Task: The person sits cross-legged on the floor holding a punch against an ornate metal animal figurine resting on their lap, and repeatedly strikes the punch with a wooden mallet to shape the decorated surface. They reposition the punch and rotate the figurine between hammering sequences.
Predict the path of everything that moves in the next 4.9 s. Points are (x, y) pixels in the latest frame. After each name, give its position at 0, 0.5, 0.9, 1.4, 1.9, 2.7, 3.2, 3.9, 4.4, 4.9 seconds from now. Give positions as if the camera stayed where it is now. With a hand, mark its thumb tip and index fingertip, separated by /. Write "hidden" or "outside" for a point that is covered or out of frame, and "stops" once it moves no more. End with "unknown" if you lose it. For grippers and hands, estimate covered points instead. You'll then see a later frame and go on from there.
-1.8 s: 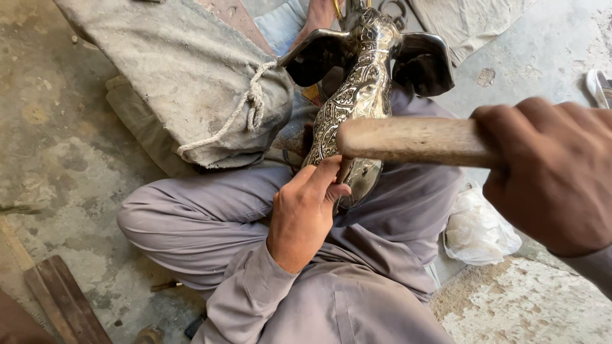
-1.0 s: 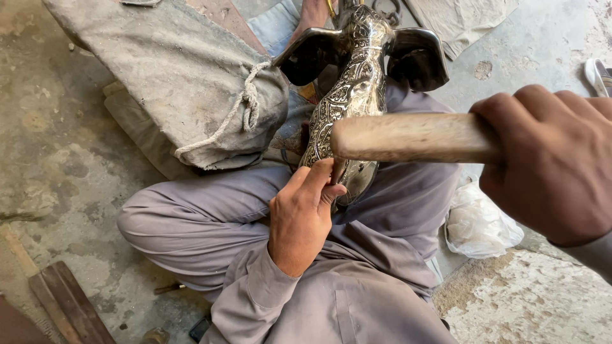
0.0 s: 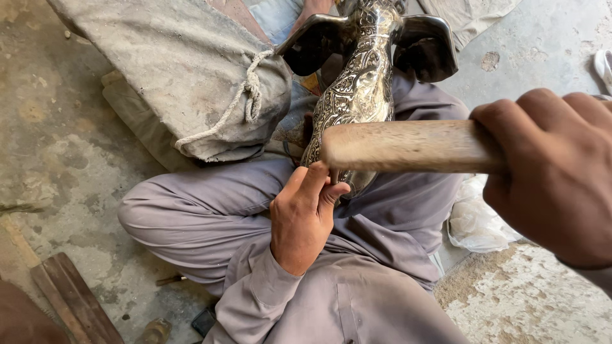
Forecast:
wooden mallet stick: (430, 147) (429, 142) (447, 163) (540, 106) (539, 93) (518, 114) (521, 128) (447, 174) (455, 172) (501, 143)
small metal punch: (334, 178) (332, 182) (305, 174) (343, 154) (368, 162) (364, 167) (360, 172) (346, 187) (320, 181) (311, 194)
left hand: (346, 181)/(333, 161) (345, 187)/(334, 167) (331, 179)/(316, 171) (349, 173)/(341, 148) (351, 178)/(363, 156) (349, 182)/(358, 159) (344, 184)/(356, 164) (341, 192)/(346, 177) (325, 186)/(323, 173) (325, 210)/(310, 188)
right hand: (496, 153)/(485, 118) (486, 159)/(477, 130) (491, 168)/(487, 131) (479, 159)/(492, 125) (484, 157)/(499, 127) (485, 158)/(493, 130) (488, 153)/(492, 129) (486, 173)/(490, 142) (486, 172)/(494, 143) (458, 162)/(466, 155)

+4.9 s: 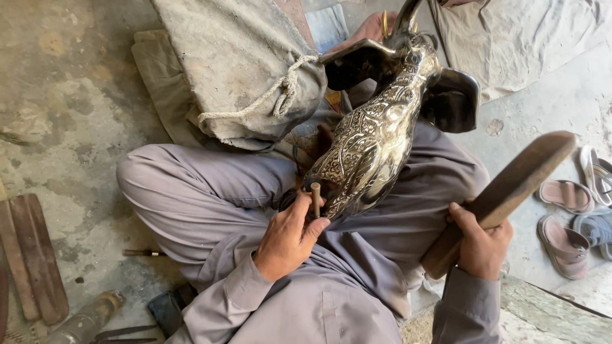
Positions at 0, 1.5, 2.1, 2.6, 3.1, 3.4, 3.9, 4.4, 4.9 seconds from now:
wooden mallet stick: (499, 201) (529, 171) (570, 199) (476, 204) (484, 203) (477, 210) (520, 140) (469, 149) (477, 163)
small metal punch: (316, 201) (385, 186) (387, 183) (387, 184) (387, 182) (382, 179) (347, 179) (351, 178) (355, 182)
left hand: (325, 219)/(317, 195) (372, 197)/(390, 173) (373, 198)/(390, 171) (372, 198)/(391, 170) (373, 196)/(393, 170) (367, 185)/(379, 166) (358, 190)/(353, 171) (360, 192)/(360, 168) (359, 194)/(361, 171)
right hand: (456, 208)/(464, 203) (508, 210)/(548, 176) (502, 210)/(536, 186) (502, 221)/(524, 193) (506, 233)/(514, 204) (507, 230)/(514, 199) (503, 186)/(528, 144) (506, 175)/(507, 150) (499, 166)/(507, 138)

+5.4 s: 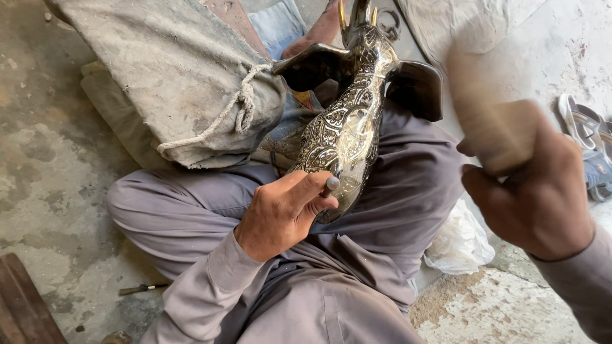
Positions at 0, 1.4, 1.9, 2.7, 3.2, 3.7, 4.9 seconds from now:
wooden mallet stick: (488, 115) (431, 163) (485, 146) (514, 87) (466, 114) (426, 149) (478, 140)
small metal punch: (328, 189) (323, 193) (307, 164) (330, 179) (330, 181) (327, 184) (337, 169)
left hand: (330, 201)/(333, 178) (326, 202)/(331, 179) (323, 184)/(314, 166) (325, 193)/(336, 168) (319, 194)/(336, 170) (316, 195)/(332, 169) (333, 184)/(337, 161)
right hand: (479, 155)/(473, 123) (462, 152)/(463, 137) (513, 159)/(509, 125) (465, 154)/(472, 115) (472, 151)/(467, 120) (467, 147)/(467, 122) (483, 173)/(483, 138)

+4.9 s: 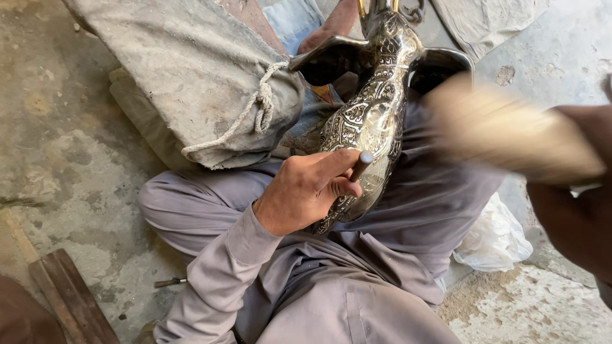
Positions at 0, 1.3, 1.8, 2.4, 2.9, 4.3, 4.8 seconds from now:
wooden mallet stick: (516, 134) (552, 159) (518, 163) (467, 186) (541, 145) (565, 134) (538, 136)
small metal punch: (359, 169) (393, 169) (387, 168) (386, 174) (386, 164) (379, 162) (380, 160)
left hand: (355, 184)/(358, 161) (380, 189)/(392, 154) (365, 184)/(393, 156) (362, 184)/(389, 160) (370, 185)/(390, 156) (360, 178)/(380, 154) (374, 184)/(382, 152)
right hand: (521, 170)/(522, 132) (496, 215)/(527, 190) (501, 203)/(528, 168) (500, 214)/(510, 172) (500, 201)/(520, 162) (501, 196)/(535, 158) (502, 186)/(525, 146)

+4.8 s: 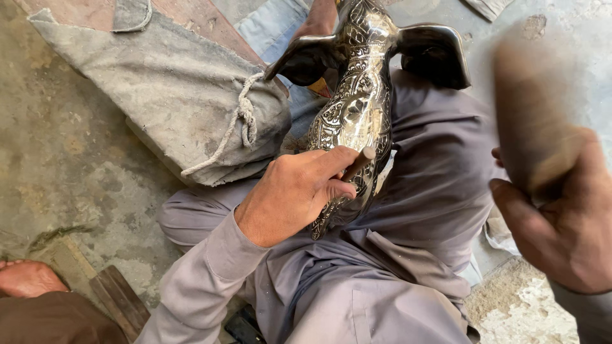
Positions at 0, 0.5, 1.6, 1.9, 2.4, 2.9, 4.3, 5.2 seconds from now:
wooden mallet stick: (535, 115) (570, 99) (489, 136) (531, 93) (484, 69) (542, 26) (440, 63) (415, 69)
small metal punch: (357, 164) (353, 162) (331, 147) (339, 149) (339, 152) (343, 156) (330, 150) (326, 153)
left hand: (354, 190)/(356, 156) (354, 187)/(352, 153) (344, 172)/(333, 141) (350, 175)/(337, 144) (350, 179)/(337, 150) (348, 181)/(342, 151) (344, 178)/(328, 149) (339, 180)/(326, 147)
right hand: (500, 176)/(520, 129) (525, 174)/(531, 135) (558, 159)/(535, 110) (550, 140)/(551, 94) (502, 136)/(502, 82) (515, 122)/(509, 61) (490, 106)/(484, 51) (478, 108)/(466, 56)

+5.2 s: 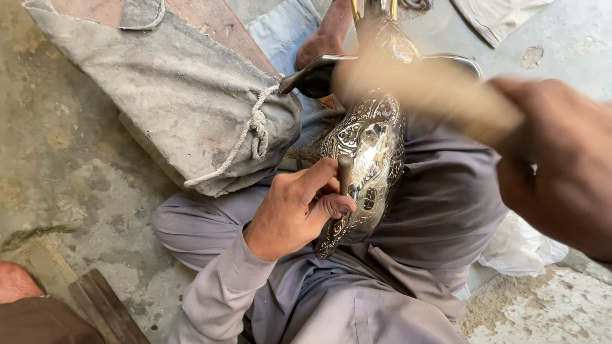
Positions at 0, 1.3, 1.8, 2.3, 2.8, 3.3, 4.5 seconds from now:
wooden mallet stick: (440, 100) (423, 137) (419, 95) (424, 132) (463, 55) (507, 54) (470, 175)
small metal punch: (344, 177) (337, 183) (335, 178) (339, 188) (337, 180) (336, 181) (323, 174)
left hand: (356, 205)/(345, 171) (345, 203)/(335, 189) (345, 201)/(337, 185) (350, 209)/(340, 186) (350, 207)/(335, 190) (346, 204)/(335, 188) (345, 200)/(335, 175)
right hand: (500, 146)/(493, 95) (502, 143)/(470, 89) (490, 130)/(480, 80) (499, 124)/(477, 78) (493, 120)/(470, 74) (481, 126)/(501, 62) (525, 180)/(523, 138)

